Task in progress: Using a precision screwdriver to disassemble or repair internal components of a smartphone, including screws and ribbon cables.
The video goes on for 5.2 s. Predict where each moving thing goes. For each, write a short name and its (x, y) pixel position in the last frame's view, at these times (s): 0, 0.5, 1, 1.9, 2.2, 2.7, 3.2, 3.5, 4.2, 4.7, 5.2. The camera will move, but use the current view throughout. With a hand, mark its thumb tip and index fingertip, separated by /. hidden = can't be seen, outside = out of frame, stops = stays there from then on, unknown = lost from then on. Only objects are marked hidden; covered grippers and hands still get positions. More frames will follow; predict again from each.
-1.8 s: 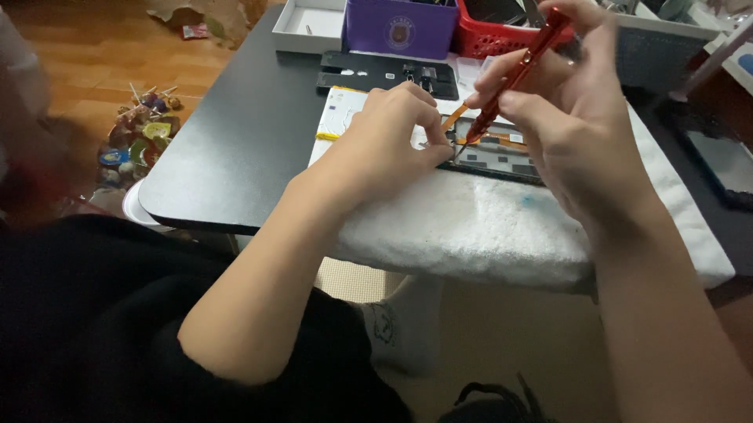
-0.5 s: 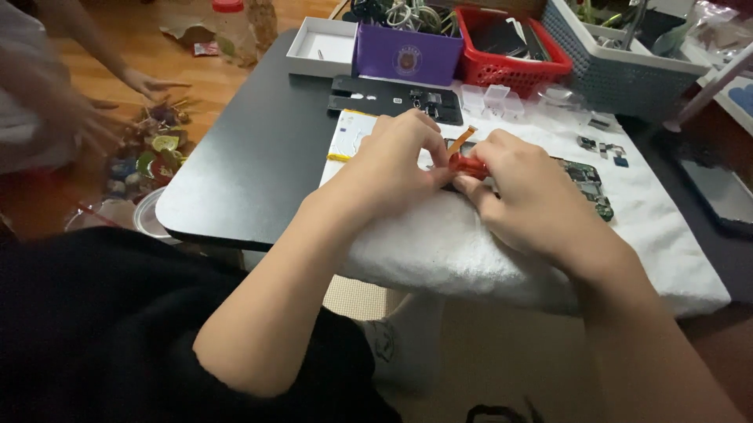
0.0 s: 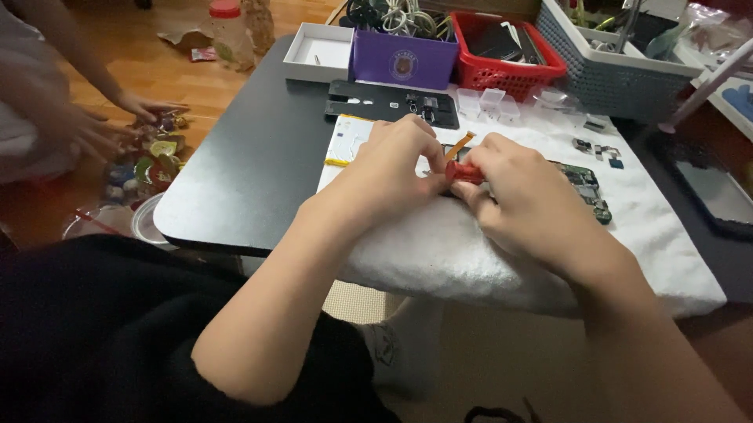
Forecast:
red precision screwdriver: (467, 173) (467, 173) (471, 174) (550, 113) (528, 133) (524, 133) (526, 132) (522, 133) (511, 116) stops
opened smartphone chassis: (553, 180) (557, 180) (563, 181) (520, 184) (514, 183) (512, 183) (512, 183) (511, 183) (500, 183) stops
left hand: (443, 180)/(442, 187) (457, 186)/(438, 192) (452, 185)/(442, 199) stops
right hand: (458, 192)/(473, 194) (456, 192)/(473, 195) (463, 190)/(483, 202) (583, 70)/(542, 103) (552, 91)/(527, 123) (547, 93)/(525, 119) (551, 91)/(528, 121) (544, 94)/(522, 123) (488, 112)/(543, 61) (512, 112)/(543, 49) (484, 123)/(547, 56)

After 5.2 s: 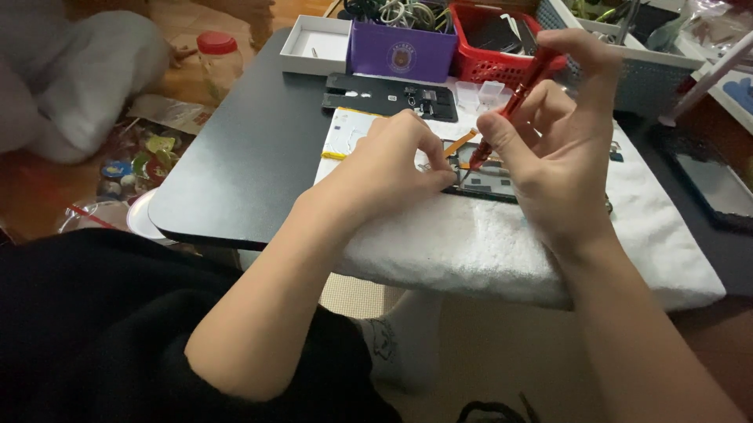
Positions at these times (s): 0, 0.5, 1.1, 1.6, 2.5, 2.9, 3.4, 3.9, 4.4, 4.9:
red precision screwdriver: (511, 108) (537, 92) (494, 183) (597, 41) (540, 118) (598, 120) (577, 128) (563, 130) (555, 136) (552, 139)
opened smartphone chassis: (499, 177) (511, 174) (494, 162) (518, 178) stops
orange ribbon cable: (460, 142) (460, 142) (458, 142) (456, 141) (475, 132) (531, 151) (515, 165) (506, 164) (503, 166) (501, 169)
left hand: (446, 175)/(445, 184) (445, 177)/(444, 187) (444, 175)/(445, 189) (440, 174)/(440, 188) (461, 142)/(449, 124) (464, 199)/(459, 107) (467, 178)/(456, 127) (472, 172)/(464, 159) (471, 176)/(466, 152) (470, 178)/(469, 168)
right hand: (481, 114)/(544, 43) (535, 97)/(591, 20) (469, 202)/(483, 215) (573, 55)/(589, 70) (494, 130)/(497, 138) (553, 135)/(559, 162) (535, 153)/(549, 181) (529, 153)/(538, 175) (524, 154)/(531, 182) (521, 161)/(530, 185)

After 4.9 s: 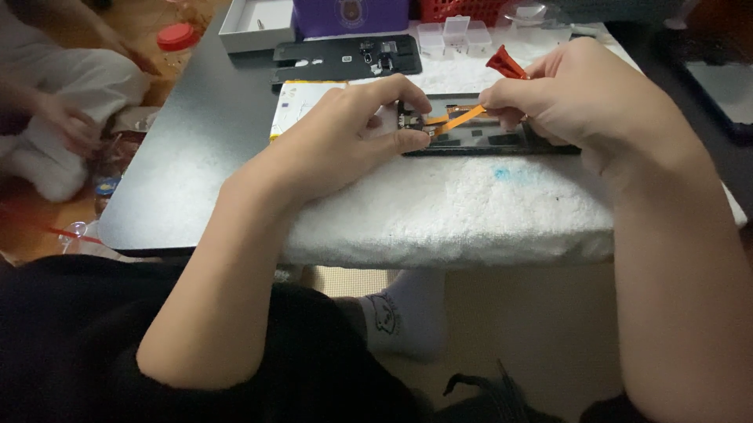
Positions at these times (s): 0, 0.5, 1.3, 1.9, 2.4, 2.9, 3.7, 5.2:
opened smartphone chassis: (488, 126) (488, 126) (489, 118) (487, 118) (490, 116) (490, 115) (493, 113) (497, 108)
orange ribbon cable: (462, 119) (461, 122) (459, 115) (458, 114) (460, 109) (461, 110) (464, 107) (469, 97)
left hand: (424, 137)/(425, 125) (424, 141)/(406, 119) (426, 132)/(386, 136) (421, 120)/(382, 153) (411, 124)/(392, 160) (393, 154)/(398, 161) (406, 142)/(405, 148) (423, 145)/(428, 113)
right hand: (485, 105)/(498, 132) (481, 102)/(495, 137) (483, 105)/(506, 132) (480, 104)/(506, 134) (485, 100)/(495, 131) (484, 101)/(492, 130) (489, 101)/(499, 133) (494, 92)/(485, 109)

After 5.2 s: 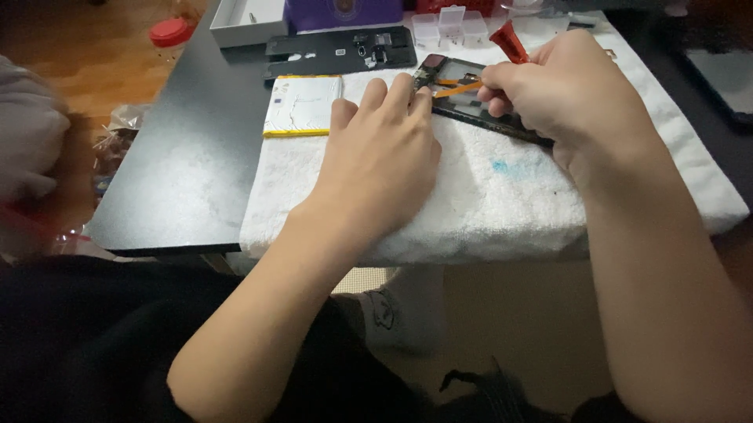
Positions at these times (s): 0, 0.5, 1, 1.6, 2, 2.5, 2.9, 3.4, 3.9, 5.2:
red precision screwdriver: (516, 53) (518, 44) (510, 46) (505, 52) (525, 55) (499, 79) (485, 97) (479, 92) (477, 97) (471, 92)
left hand: (415, 140)/(420, 107) (411, 137)/(418, 119) (416, 137)/(420, 117) (433, 139)/(418, 116) (436, 133)/(418, 119) (431, 133)/(415, 119) (427, 132)/(417, 112) (426, 133)/(418, 108) (421, 134)/(416, 105) (406, 133)/(413, 95)
right hand: (486, 84)/(478, 102) (497, 82)/(475, 102) (485, 80)/(472, 103) (481, 84)/(471, 105) (485, 77)/(509, 91) (496, 90)/(440, 89) (475, 100)/(427, 88) (469, 99)/(427, 91) (468, 105)/(421, 88) (465, 100)/(423, 85)

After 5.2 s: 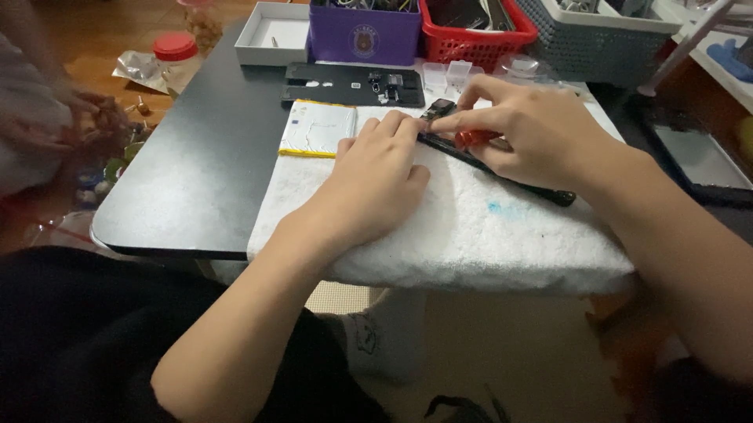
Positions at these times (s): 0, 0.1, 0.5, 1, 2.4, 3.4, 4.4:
red precision screwdriver: (475, 137) (476, 138) (488, 124) (483, 131) (477, 132) (517, 96) (635, 94)
left hand: (415, 166)/(423, 132) (417, 163)/(426, 130) (414, 163)/(425, 126) (416, 164)/(424, 123) (414, 164)/(424, 133) (415, 157)/(418, 157) (421, 158)/(433, 153)
right hand: (469, 144)/(433, 125) (471, 143)/(434, 129) (481, 130)/(443, 121) (480, 137)/(440, 124) (474, 137)/(431, 136) (484, 120)/(469, 90) (562, 117)/(551, 118)

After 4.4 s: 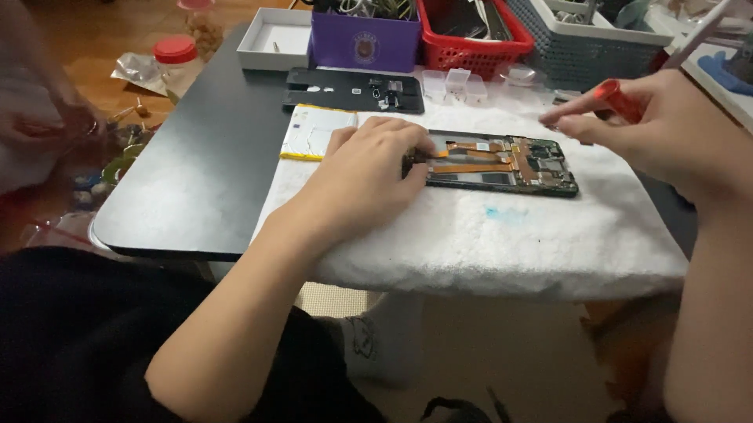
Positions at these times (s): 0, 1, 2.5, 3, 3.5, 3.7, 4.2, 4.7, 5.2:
red precision screwdriver: (626, 107) (575, 128) (547, 130) (548, 130) (556, 38) (460, 33) (447, 52) (431, 55) (423, 60)
opened smartphone chassis: (488, 162) (487, 165) (489, 163) (489, 163) (491, 165) (487, 164) (472, 165) stops
left hand: (420, 166)/(431, 160) (422, 166)/(437, 148) (419, 169)/(429, 155) (405, 147)/(409, 119) (415, 155)/(406, 177) (411, 154)/(402, 185) (408, 155)/(406, 183) (410, 156)/(415, 176) (427, 160)/(423, 167)
right hand: (557, 128)/(546, 128) (509, 165)/(532, 171) (517, 177)/(533, 166) (508, 173)/(540, 167) outside/(524, 13) outside (443, 29)/outside (423, 38)/outside (415, 56)/outside

